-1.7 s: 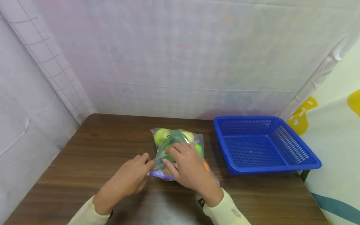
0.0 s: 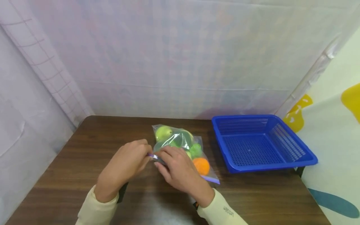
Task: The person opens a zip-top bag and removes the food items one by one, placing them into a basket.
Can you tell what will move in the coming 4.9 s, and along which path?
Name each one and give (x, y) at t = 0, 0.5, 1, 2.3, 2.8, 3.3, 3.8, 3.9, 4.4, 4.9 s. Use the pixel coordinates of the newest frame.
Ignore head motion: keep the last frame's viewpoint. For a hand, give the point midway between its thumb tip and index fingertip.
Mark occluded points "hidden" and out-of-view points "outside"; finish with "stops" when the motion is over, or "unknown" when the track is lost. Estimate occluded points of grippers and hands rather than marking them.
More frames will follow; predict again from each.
clear zip-top bag with purple zipper: (181, 154) (183, 154) (183, 153) (171, 145) (170, 144) stops
orange: (201, 166) (201, 166) (201, 166) hidden hidden (195, 145) (195, 140) (196, 140) stops
left hand: (150, 158) (154, 161) (155, 160) (147, 148) (144, 146) (143, 145) (140, 144) (140, 144) (138, 145) (135, 145)
right hand: (154, 158) (156, 159) (159, 159) (174, 150) (182, 145) (191, 140) (198, 137) (200, 137) (205, 136) (206, 136)

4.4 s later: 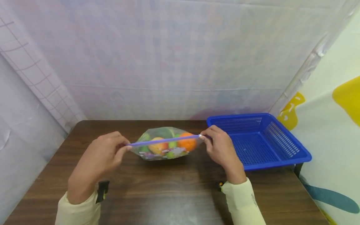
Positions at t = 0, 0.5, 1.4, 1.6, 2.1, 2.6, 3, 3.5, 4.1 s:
clear zip-top bag with purple zipper: (165, 144) (164, 144) (164, 145) (165, 145) (167, 145) (167, 146) (168, 147) (171, 148) (170, 149)
yellow-red peach: (158, 146) (158, 146) (158, 146) (158, 146) (158, 146) (158, 146) (158, 146) (158, 146) (158, 159)
left hand: (130, 148) (127, 148) (136, 156) (141, 156) (150, 150) (151, 136) (152, 135) (156, 138) (158, 141)
right hand: (199, 137) (201, 136) (198, 139) (197, 139) (196, 140) (197, 141) (196, 143) (162, 159) (154, 163)

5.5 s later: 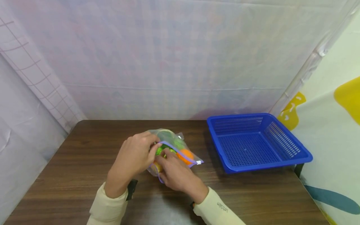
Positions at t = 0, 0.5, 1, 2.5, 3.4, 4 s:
yellow-red peach: (159, 166) (159, 166) (159, 167) (161, 169) (188, 154) (210, 127)
right hand: (156, 166) (157, 167) (155, 167) (159, 172) (183, 159) (208, 130)

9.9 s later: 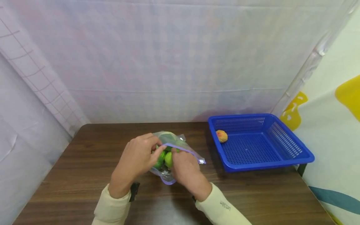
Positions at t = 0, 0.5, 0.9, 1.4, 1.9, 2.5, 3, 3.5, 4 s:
right hand: (172, 159) (179, 160) (178, 163) (178, 164) (176, 166) (173, 164) (169, 162) (166, 163) (163, 169)

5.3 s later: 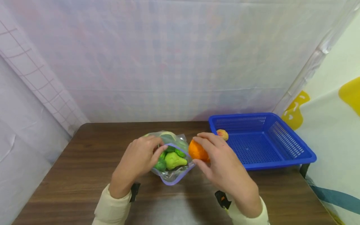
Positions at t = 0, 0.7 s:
orange: (199, 150) (214, 133)
right hand: (191, 150) (208, 135)

